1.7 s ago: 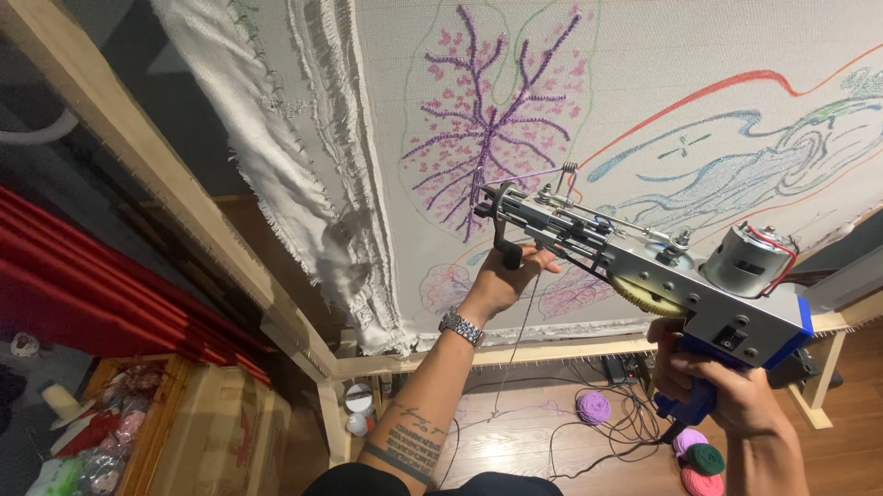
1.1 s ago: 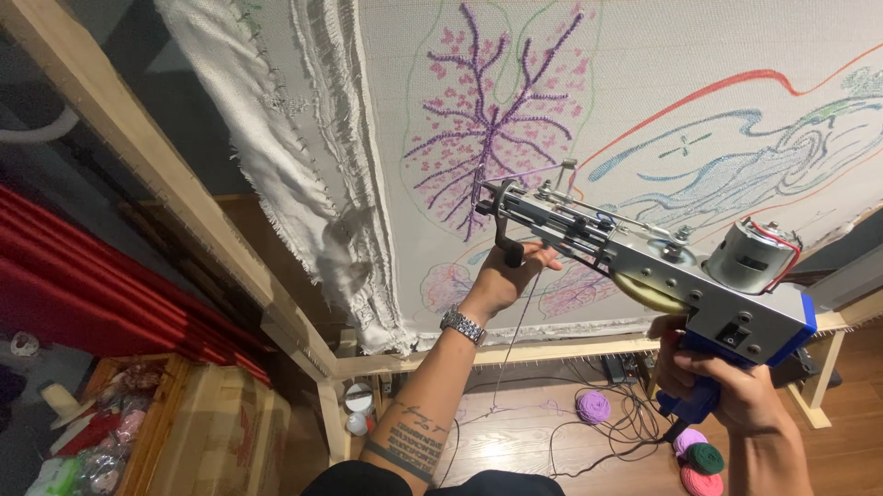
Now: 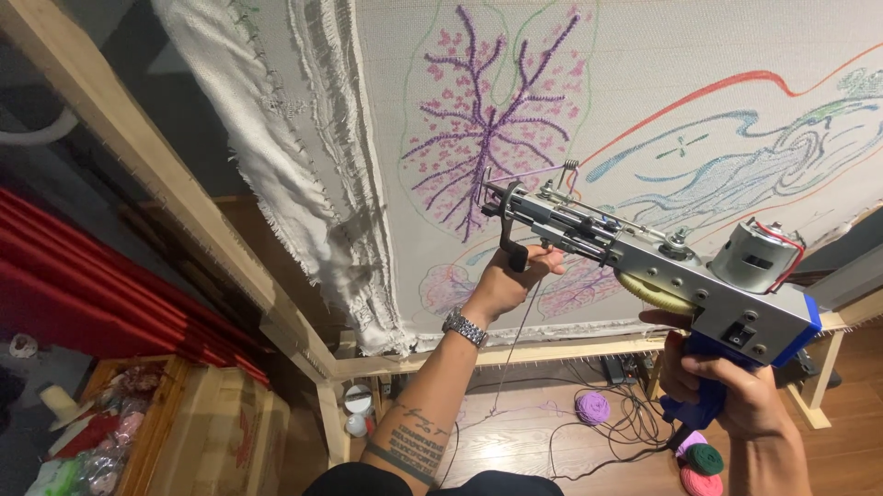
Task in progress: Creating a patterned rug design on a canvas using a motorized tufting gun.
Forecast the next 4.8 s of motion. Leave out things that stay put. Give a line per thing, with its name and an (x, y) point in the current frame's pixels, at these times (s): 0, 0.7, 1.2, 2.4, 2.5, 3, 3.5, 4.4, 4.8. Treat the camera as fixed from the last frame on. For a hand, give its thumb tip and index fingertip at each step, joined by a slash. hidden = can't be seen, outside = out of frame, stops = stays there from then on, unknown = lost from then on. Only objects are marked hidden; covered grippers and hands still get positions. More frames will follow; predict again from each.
silver and blue tufting gun: (676, 282) (678, 282) (680, 285) (687, 289) (692, 291) (685, 298) (681, 295) (691, 291) (664, 252)
left hand: (554, 257)/(562, 258) (556, 266)/(560, 260) (554, 262)/(561, 265) (556, 260)/(561, 272) (555, 262)/(562, 272) (552, 275)/(564, 273) (552, 276)/(559, 281) (564, 285)/(557, 287) (549, 233)/(541, 222)
right hand: (691, 367)/(651, 316) (694, 368)/(665, 332) (697, 370)/(666, 338) (708, 369)/(681, 338) (721, 358)/(691, 335) (706, 372)/(677, 351) (700, 369)/(672, 345) (713, 370)/(672, 334) (678, 331)/(681, 311)

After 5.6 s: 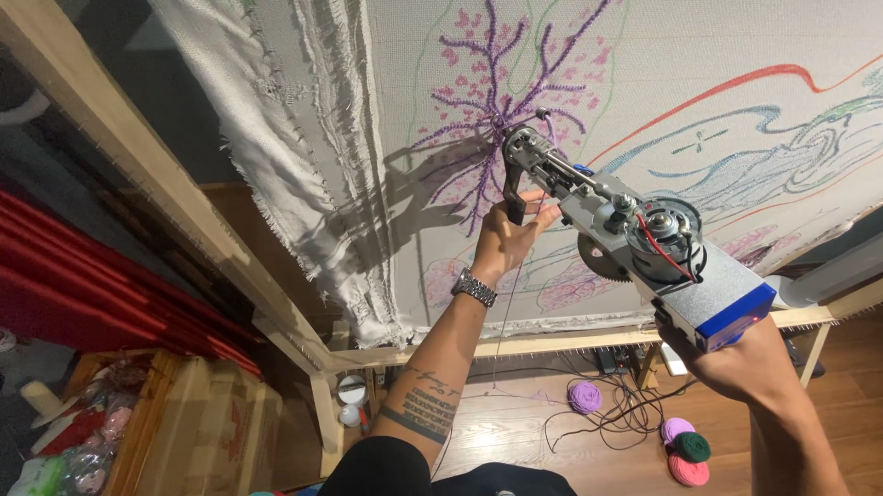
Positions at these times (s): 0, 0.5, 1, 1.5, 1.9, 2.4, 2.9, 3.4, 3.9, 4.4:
silver and blue tufting gun: (646, 245) (618, 227) (559, 234) (553, 234) (556, 237) (552, 238) (546, 238) (540, 243) (546, 250) (624, 260)
left hand: (554, 216)/(542, 199) (537, 196)/(535, 184) (488, 195)/(494, 186) (504, 176)/(481, 183) (478, 181)/(481, 181) (487, 182)/(484, 196) (492, 176)/(484, 192) (479, 186)/(471, 192) (496, 193)/(492, 185) (532, 224)/(518, 232)
right hand: (667, 327)/(662, 297) (636, 308)/(634, 282) (618, 289)/(608, 215) (608, 287)/(605, 215) (609, 290)/(601, 212) (612, 274)/(604, 215) (615, 276)/(601, 218) (607, 272)/(596, 223) (627, 266)/(605, 203) (681, 326)/(672, 254)

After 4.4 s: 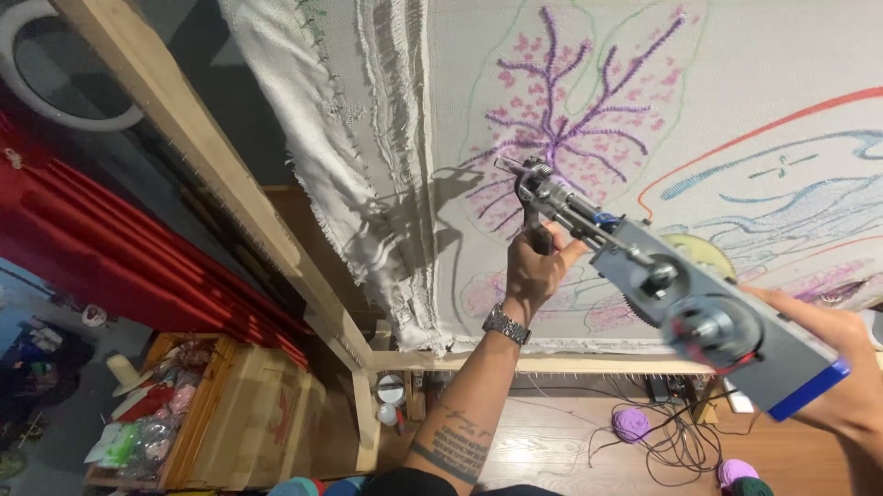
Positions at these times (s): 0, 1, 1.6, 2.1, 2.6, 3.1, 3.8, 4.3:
silver and blue tufting gun: (676, 296) (816, 320) (806, 336) (827, 353) (833, 362) (763, 374) (812, 359) (794, 350)
left hand: (577, 247)/(561, 254) (494, 141)/(486, 123) (473, 131)/(477, 131) (575, 153)/(554, 156) (579, 205)/(558, 193) (572, 179)/(558, 116) (557, 177)/(539, 116) (584, 211)/(554, 150)
right hand: (737, 375)/(733, 296) (818, 441)/(832, 386) (803, 455)/(803, 399) (817, 469)/(820, 411) (821, 476)/(822, 418) (767, 475)/(782, 457) (817, 462)/(802, 417) (810, 461)/(782, 410)

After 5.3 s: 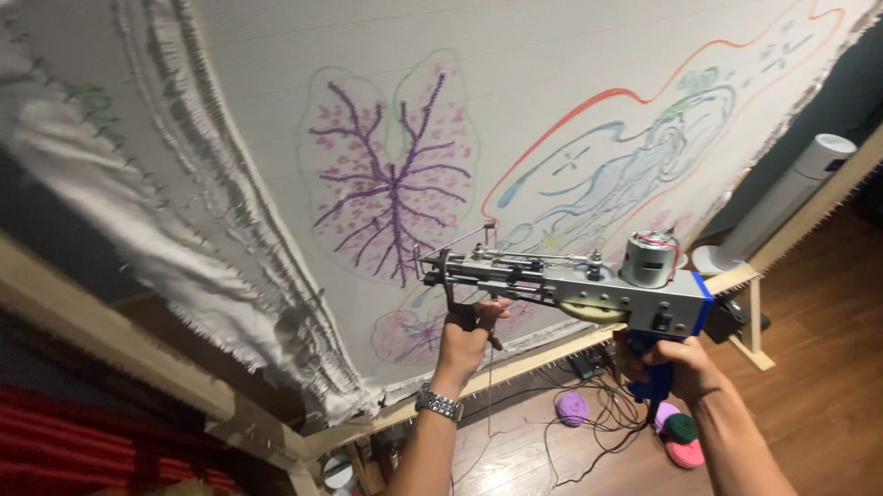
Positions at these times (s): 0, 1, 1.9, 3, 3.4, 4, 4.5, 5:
silver and blue tufting gun: (604, 293) (586, 292) (651, 281) (579, 308) (565, 317) (542, 311) (519, 313) (508, 309)
left hand: (501, 308)/(503, 308) (481, 311)/(485, 310) (384, 217)/(380, 223) (498, 329)/(485, 319) (484, 318)/(477, 312) (467, 293)/(459, 297) (448, 292)/(444, 298) (442, 286)/(437, 291)
right hand: (640, 362)/(631, 337) (633, 347)/(620, 333) (674, 336)/(663, 318) (615, 356)/(611, 335) (594, 382)/(587, 366) (551, 387)/(535, 349) (523, 387)/(511, 350) (510, 377)/(503, 341)

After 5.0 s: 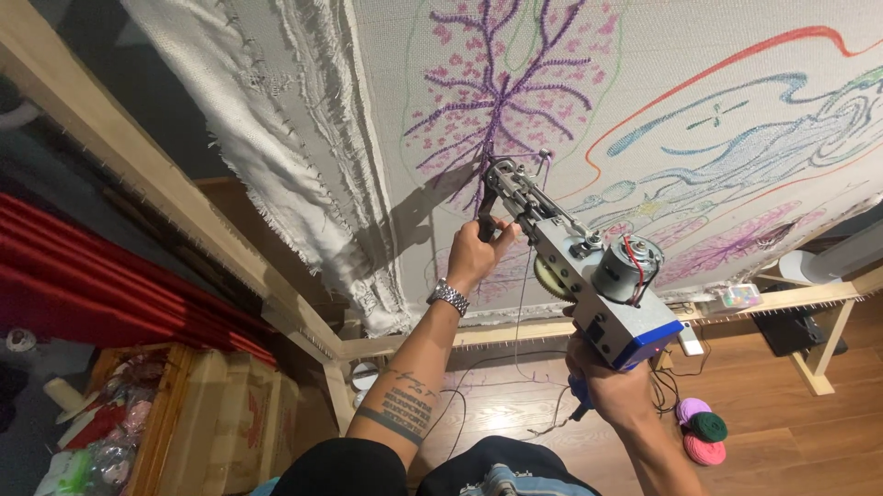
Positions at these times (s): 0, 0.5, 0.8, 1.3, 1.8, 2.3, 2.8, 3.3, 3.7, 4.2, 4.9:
silver and blue tufting gun: (586, 276) (556, 257) (528, 248) (525, 243) (531, 236) (578, 240) (651, 292) (700, 296) (675, 298) (664, 299) (673, 296)
left hand: (515, 231)/(507, 235) (497, 207)/(491, 213) (476, 203)/(475, 205) (463, 192)/(464, 195) (486, 181)/(484, 190) (517, 200)/(515, 188) (566, 248)/(566, 254) (588, 244)/(590, 242) (575, 261)/(573, 249) (552, 258)/(550, 256) (557, 249)/(559, 243)
right hand: (573, 349)/(575, 309) (538, 321)/(543, 282) (519, 314)/(524, 286) (514, 308)/(518, 291) (520, 304)/(523, 287) (561, 318)/(565, 296) (639, 377)/(639, 328) (680, 390)/(687, 343) (672, 387)/(676, 361) (672, 387)/(668, 345) (672, 384)/(674, 357)

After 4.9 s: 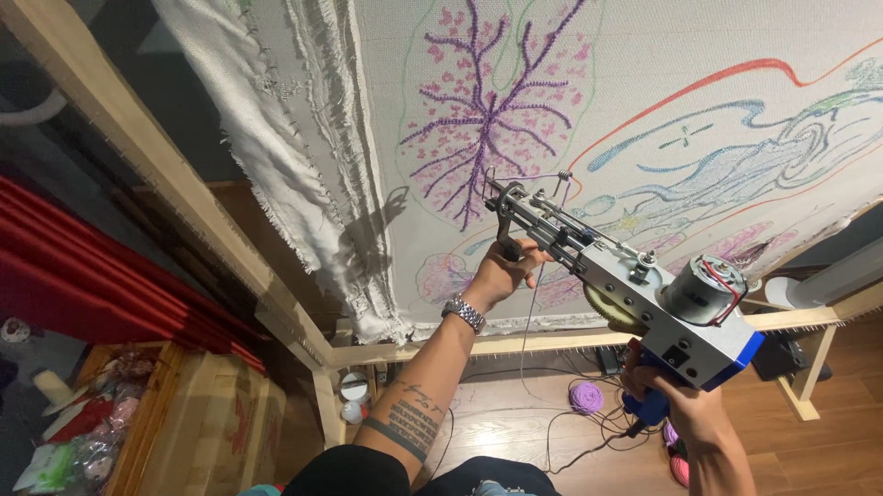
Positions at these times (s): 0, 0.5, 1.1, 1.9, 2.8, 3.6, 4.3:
silver and blue tufting gun: (642, 300) (649, 301) (648, 296) (641, 292) (622, 295) (604, 310) (619, 304)
left hand: (539, 257)/(541, 252) (554, 257)/(551, 254) (557, 263)/(554, 263) (555, 263)/(550, 259) (545, 272)/(545, 271) (528, 277)/(523, 272) (535, 275)/(531, 266)
right hand: (640, 381)/(642, 357) (648, 385)/(650, 362) (650, 382)/(653, 359) (642, 383)/(635, 336) (637, 380)/(634, 364) (618, 389)/(625, 385) (628, 384)/(633, 358)

